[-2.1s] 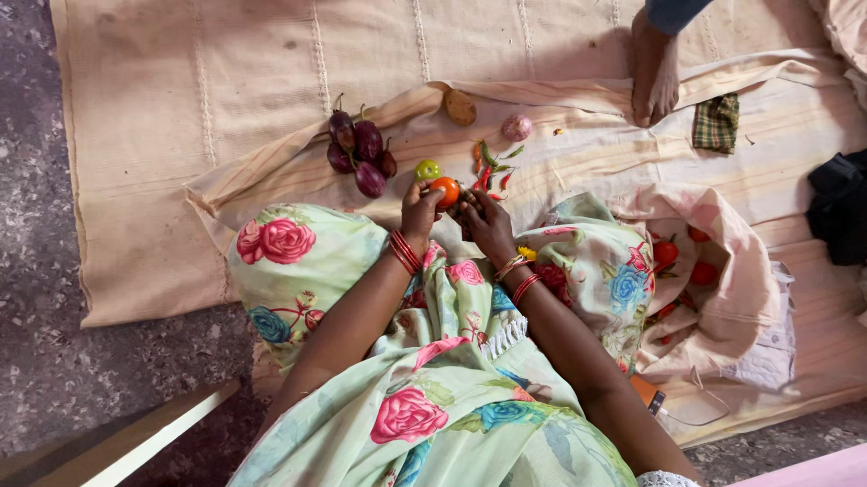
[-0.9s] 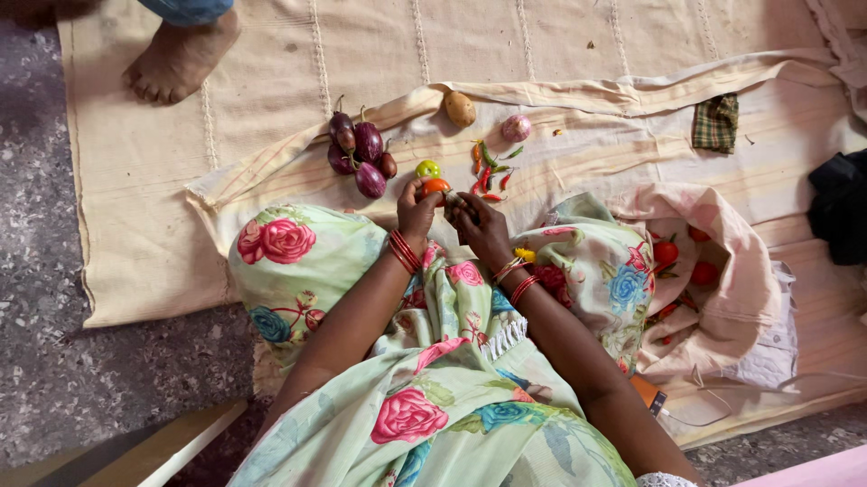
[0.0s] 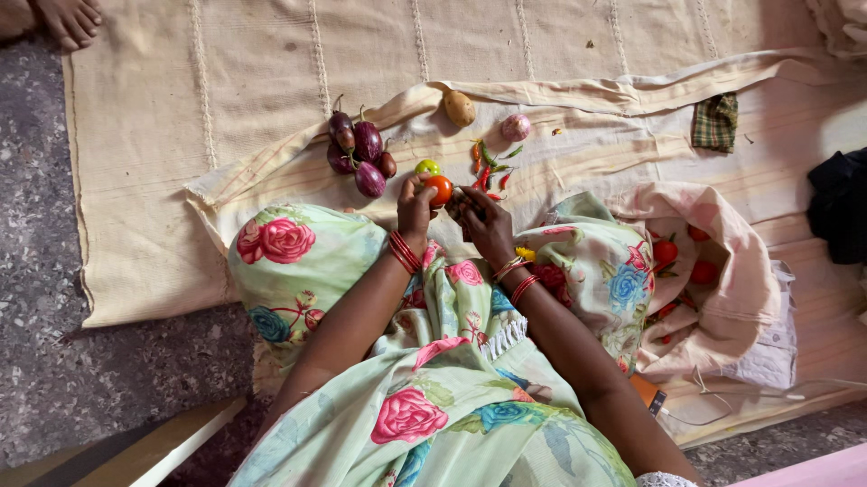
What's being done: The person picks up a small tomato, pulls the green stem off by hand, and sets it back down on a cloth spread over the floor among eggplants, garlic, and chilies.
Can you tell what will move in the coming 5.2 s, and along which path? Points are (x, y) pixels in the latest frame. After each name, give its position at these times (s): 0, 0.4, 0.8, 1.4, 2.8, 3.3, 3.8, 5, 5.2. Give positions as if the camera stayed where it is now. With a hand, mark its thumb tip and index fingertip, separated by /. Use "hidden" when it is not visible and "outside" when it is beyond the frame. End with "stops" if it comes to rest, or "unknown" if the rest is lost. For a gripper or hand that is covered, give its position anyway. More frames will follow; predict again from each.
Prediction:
left hand: (433, 190)/(430, 179) (447, 192)/(446, 186) (439, 183)/(433, 188) (443, 193)/(436, 186) (426, 177)/(437, 186) (436, 183)/(430, 191) (435, 186)/(437, 190) (436, 181)/(426, 192) (444, 187)/(433, 197)

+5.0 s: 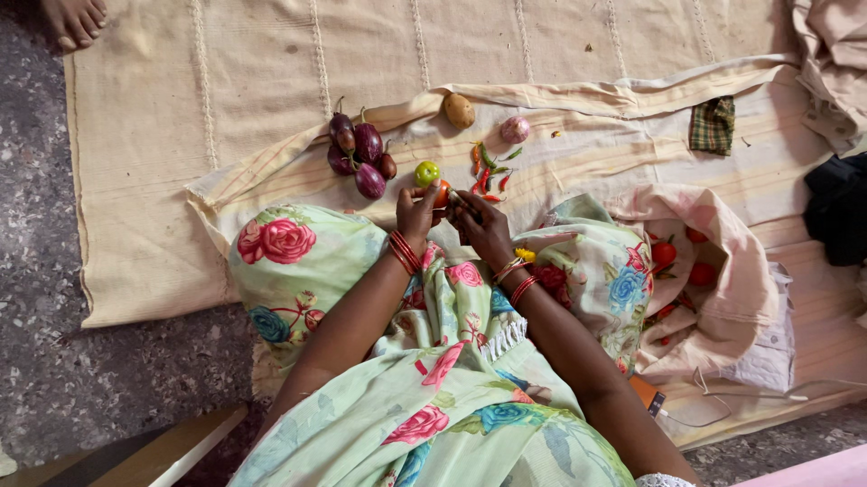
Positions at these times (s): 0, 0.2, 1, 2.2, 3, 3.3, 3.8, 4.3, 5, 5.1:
left hand: (437, 181)/(427, 192) (445, 187)/(434, 197) (444, 191)/(427, 190) (441, 188)/(433, 180) (452, 204)/(448, 179) (446, 192)/(432, 185) (440, 185)/(429, 193) (432, 184)/(435, 178) (439, 183)/(434, 179) (443, 188)/(431, 188)

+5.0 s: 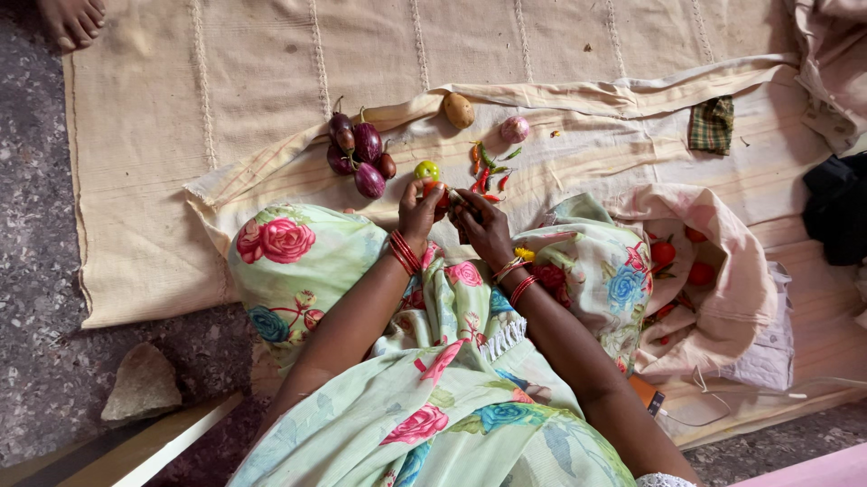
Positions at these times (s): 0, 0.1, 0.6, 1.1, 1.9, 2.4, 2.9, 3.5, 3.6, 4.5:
left hand: (441, 182)/(435, 178) (444, 187)/(433, 187) (443, 182)/(430, 192) (439, 183)/(440, 184) (451, 189)/(442, 186) (449, 185)/(438, 188) (443, 185)/(442, 185) (442, 181)/(444, 178) (439, 182)/(445, 176) (422, 169)/(427, 173)

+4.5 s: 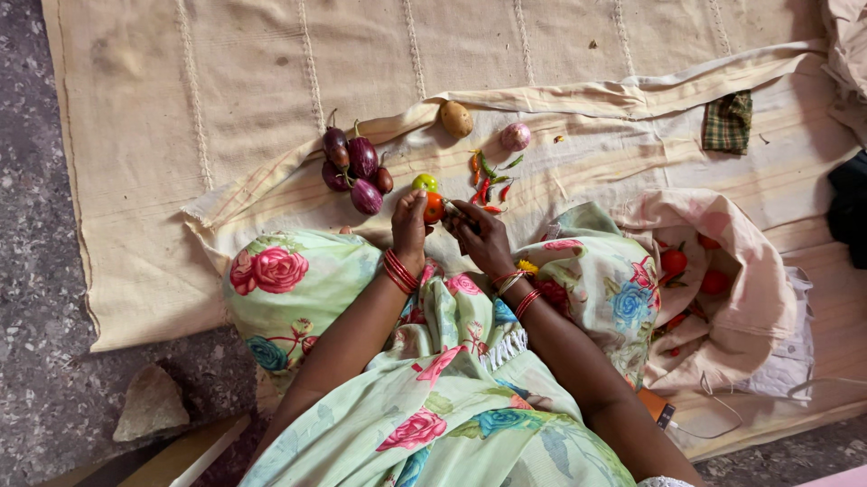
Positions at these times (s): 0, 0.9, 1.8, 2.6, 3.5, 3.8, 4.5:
small red tomato: (431, 207) (451, 217) (460, 216) (463, 215) (465, 213) (462, 212) (449, 209)
small dark checked wiping rag: (454, 214) (455, 201) (452, 198) (455, 196) (458, 193) (455, 194) (460, 199)
left hand: (420, 193)/(425, 196) (440, 208)/(439, 202) (306, 357)/(290, 350) (318, 407)/(299, 392) (309, 357)/(286, 346) (404, 240)/(401, 223) (460, 224)/(446, 194)
right hand: (458, 221)/(452, 204) (449, 225)/(454, 194) (465, 217)/(463, 188) (467, 216)/(468, 187) (470, 213)/(472, 183) (466, 214)/(469, 185) (465, 209)/(463, 194)

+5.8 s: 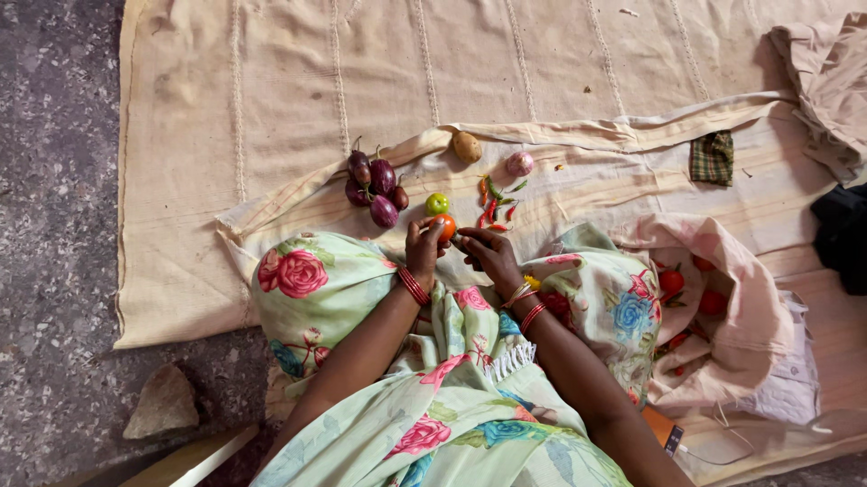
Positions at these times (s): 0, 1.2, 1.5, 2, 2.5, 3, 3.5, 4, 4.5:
right hand: (467, 239)/(460, 233) (466, 243)/(460, 235) (464, 246)/(455, 235) (464, 239)/(461, 229) (462, 236)/(462, 230) (460, 242)/(459, 237) (448, 252)/(447, 239) (448, 246)/(450, 231) (461, 233)/(464, 223)

